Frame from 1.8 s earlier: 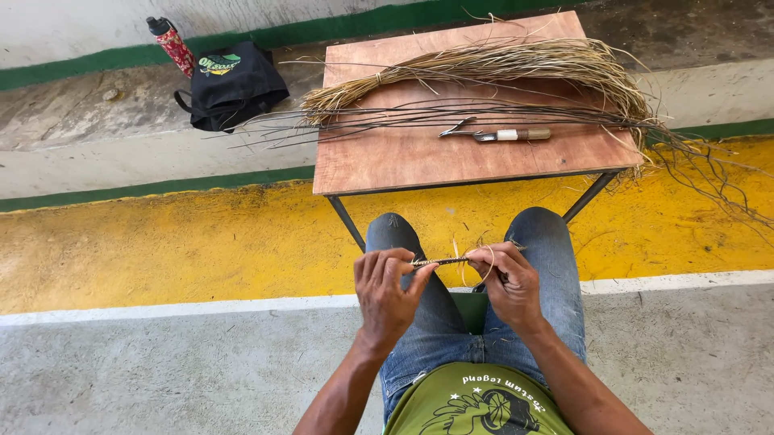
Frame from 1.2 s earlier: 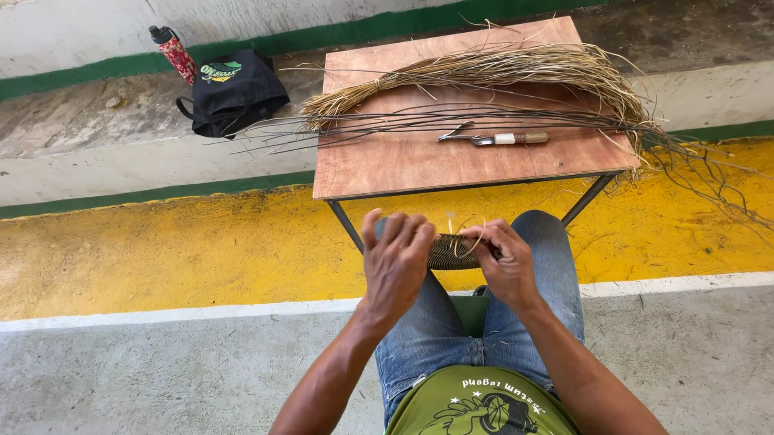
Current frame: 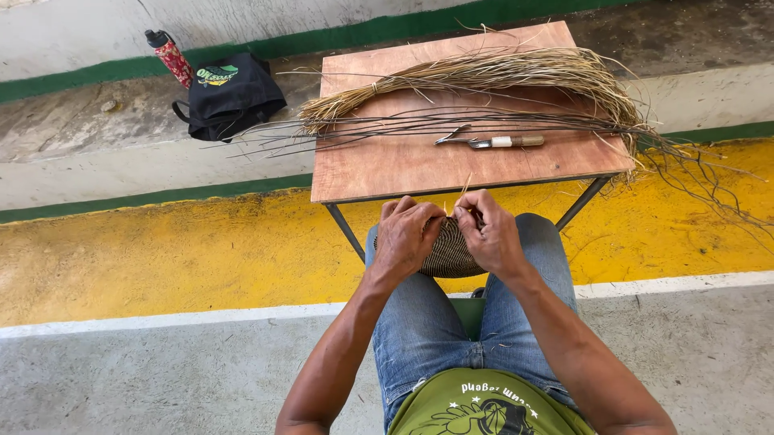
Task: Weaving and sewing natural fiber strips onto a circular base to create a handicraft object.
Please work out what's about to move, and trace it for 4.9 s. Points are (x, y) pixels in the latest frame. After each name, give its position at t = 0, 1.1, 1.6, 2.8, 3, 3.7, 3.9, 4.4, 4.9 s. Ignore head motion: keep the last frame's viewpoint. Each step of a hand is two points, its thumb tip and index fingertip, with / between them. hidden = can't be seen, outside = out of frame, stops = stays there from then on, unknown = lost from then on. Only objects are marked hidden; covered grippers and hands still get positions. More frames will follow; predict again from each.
round dark woven base: (445, 247) (443, 249) (451, 244) (442, 252) (442, 251) (440, 245) (439, 236) (453, 252) (473, 258)
pale fiber strip: (464, 191) (445, 201) (428, 265) (467, 237) (467, 239) (442, 272) (474, 268) (499, 278) (517, 270)
awl with blue and wooden handle: (478, 220) hidden hidden (486, 226) (486, 228) (501, 330) (494, 334) (469, 290) (485, 291)
left hand: (442, 220)/(441, 215) (437, 218)/(447, 204) (436, 214)/(448, 205) (432, 233)/(434, 219) (433, 234)/(433, 221) (431, 241)/(420, 238) (435, 241)/(425, 242) (446, 258)/(438, 255) (473, 278)/(468, 274)
right hand: (458, 210)/(464, 204) (442, 229)/(442, 228) (420, 317)/(403, 310) (458, 219)/(457, 215) (457, 221)/(456, 216) (483, 281)/(486, 268) (470, 342)/(472, 318) (469, 279)/(459, 262) (485, 293)/(484, 271)

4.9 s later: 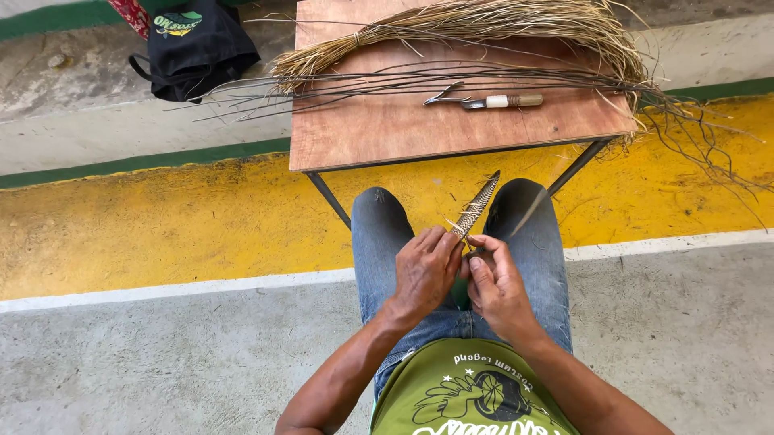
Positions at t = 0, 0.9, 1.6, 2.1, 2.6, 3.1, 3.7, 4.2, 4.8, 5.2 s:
pale fiber strip: (508, 238) (498, 214) (506, 255) (511, 238) (513, 233) (526, 223) (530, 223) (533, 217) stops
left hand: (462, 246)/(457, 243) (456, 240)/(446, 234) (452, 241)/(444, 234) (457, 246)/(451, 233) (460, 249)/(453, 233) (457, 250)/(456, 231) (461, 245)/(460, 227) stops
right hand: (474, 262)/(473, 239) (475, 257)/(463, 234) (468, 267)/(457, 239) (475, 254)/(463, 237) stops

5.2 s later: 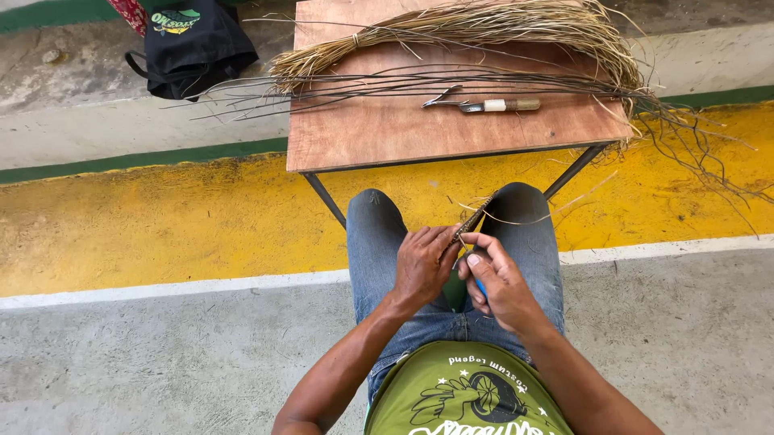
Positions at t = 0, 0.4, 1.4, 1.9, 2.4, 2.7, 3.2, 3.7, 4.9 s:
round dark woven base: (463, 230) (430, 216) (426, 230) (424, 228) (428, 221) stops
pale fiber strip: (535, 221) (502, 251) (430, 299) (424, 297) (448, 277) (463, 262) (491, 175) (463, 210) (451, 215)
awl with blue and wooden handle: (476, 273) (532, 239) (475, 245) (468, 240) (479, 216) (468, 231) (508, 195) (497, 195) (483, 203)
left hand: (459, 245)/(458, 226) (422, 223)/(429, 209) (430, 240)/(403, 230) (428, 234)/(402, 227) (414, 215)/(425, 203) (426, 203)/(430, 197) (425, 203)/(427, 196) (418, 202)/(423, 197) (419, 208)/(424, 202)
right hand: (473, 259)/(464, 241) (505, 235)/(512, 230) (449, 242)/(453, 233) (441, 234)/(446, 225) (451, 213)/(459, 205) (436, 225)/(447, 205) (482, 183)/(487, 184) (471, 179)/(472, 168) (454, 196)/(452, 195)

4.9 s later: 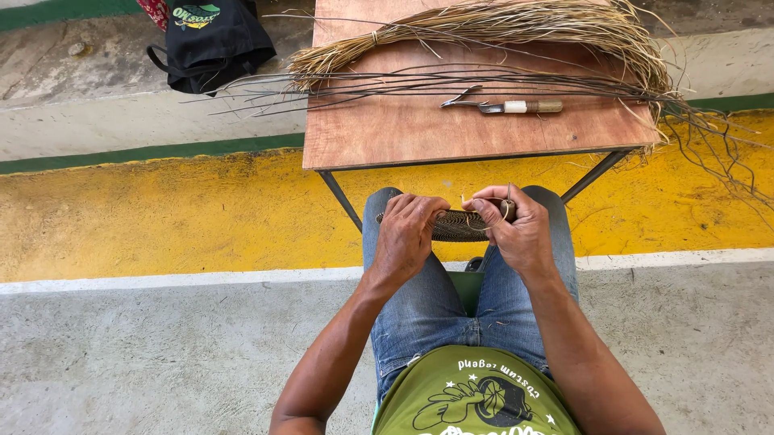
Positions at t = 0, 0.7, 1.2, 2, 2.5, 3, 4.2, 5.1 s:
pale fiber strip: (473, 221) (472, 217) (451, 227) (458, 233) (480, 223) (475, 228) (446, 231) (473, 218)
awl with blue and wooden handle: (507, 210) (504, 241) (512, 233) (529, 215) (506, 204) (501, 208) hidden (506, 208)
right hand: (477, 203)/(475, 201) (483, 226)/(487, 223) (455, 244)/(445, 244) (493, 202)/(500, 190) (473, 192)/(474, 185) (468, 200)/(466, 195) (439, 270)/(438, 265) (476, 193)/(473, 180)

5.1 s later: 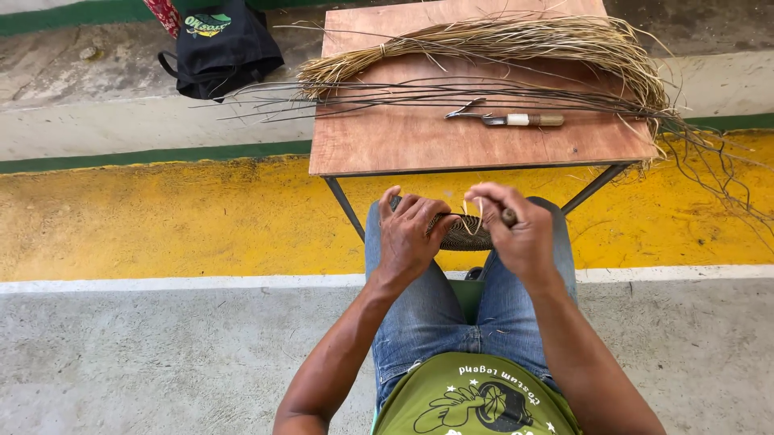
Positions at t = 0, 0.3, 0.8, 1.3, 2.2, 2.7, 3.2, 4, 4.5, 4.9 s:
pale fiber strip: (475, 226) (475, 222) (468, 224) (467, 222) (478, 194) (472, 194) (478, 195) (474, 239) (472, 212) (475, 219)
awl with blue and wooden handle: (508, 217) (504, 214) (494, 217) (506, 227) (505, 197) (501, 188) (507, 200) (518, 288) (501, 220) (508, 216)
left hand: (458, 219)/(448, 211) (438, 214)/(442, 207) (436, 216)/(443, 207) (441, 212)/(446, 207) (448, 221)/(476, 209) (445, 224)/(475, 214) (447, 223)/(476, 213) (447, 217)/(469, 208) (440, 222)/(464, 206) (443, 215)/(455, 192)
right hand: (479, 202)/(476, 190) (473, 199)/(476, 193) (464, 207)/(465, 199) (482, 212)/(484, 191) (472, 197)/(472, 194) (471, 188)/(463, 182) (472, 202)/(470, 198) (486, 259)/(491, 257) (475, 200)/(477, 188) (475, 200)/(479, 192)

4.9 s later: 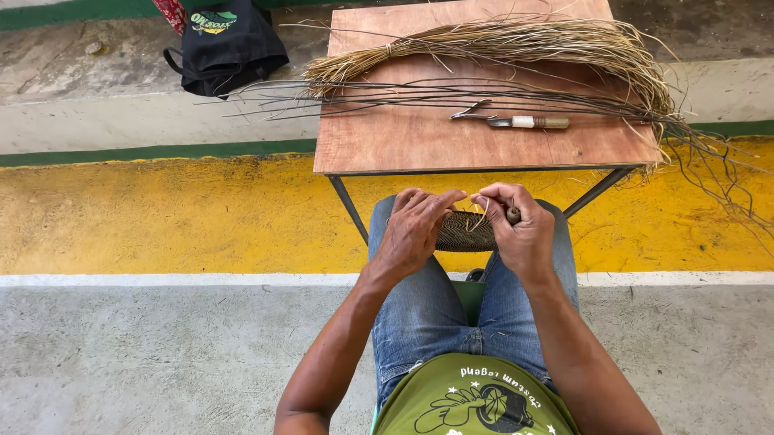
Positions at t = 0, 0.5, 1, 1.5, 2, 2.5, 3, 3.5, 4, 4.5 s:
pale fiber strip: (480, 219) (476, 224) (473, 224) (464, 225) (459, 233) (473, 224) (474, 212) (468, 215) stops
awl with blue and wooden handle: (513, 216) (506, 219) (496, 247) (490, 270) (482, 296) (527, 243) (505, 212) (497, 213) (503, 214) (503, 209)
left hand: (448, 214)/(461, 192) (446, 215)/(452, 207) (447, 220)/(465, 208) (450, 215)/(462, 205) (454, 212)/(451, 209) (443, 219)/(459, 203) (440, 212)/(449, 193) (442, 212)/(448, 201) stops
right hand: (480, 200)/(485, 192) (473, 211)/(471, 202) (476, 230)/(479, 200) (461, 234)/(464, 226) (453, 263)/(452, 261) (489, 225)/(497, 224) (475, 195)/(476, 186) (466, 204)/(466, 194) (471, 198)/(468, 193) (470, 197)/(467, 195)

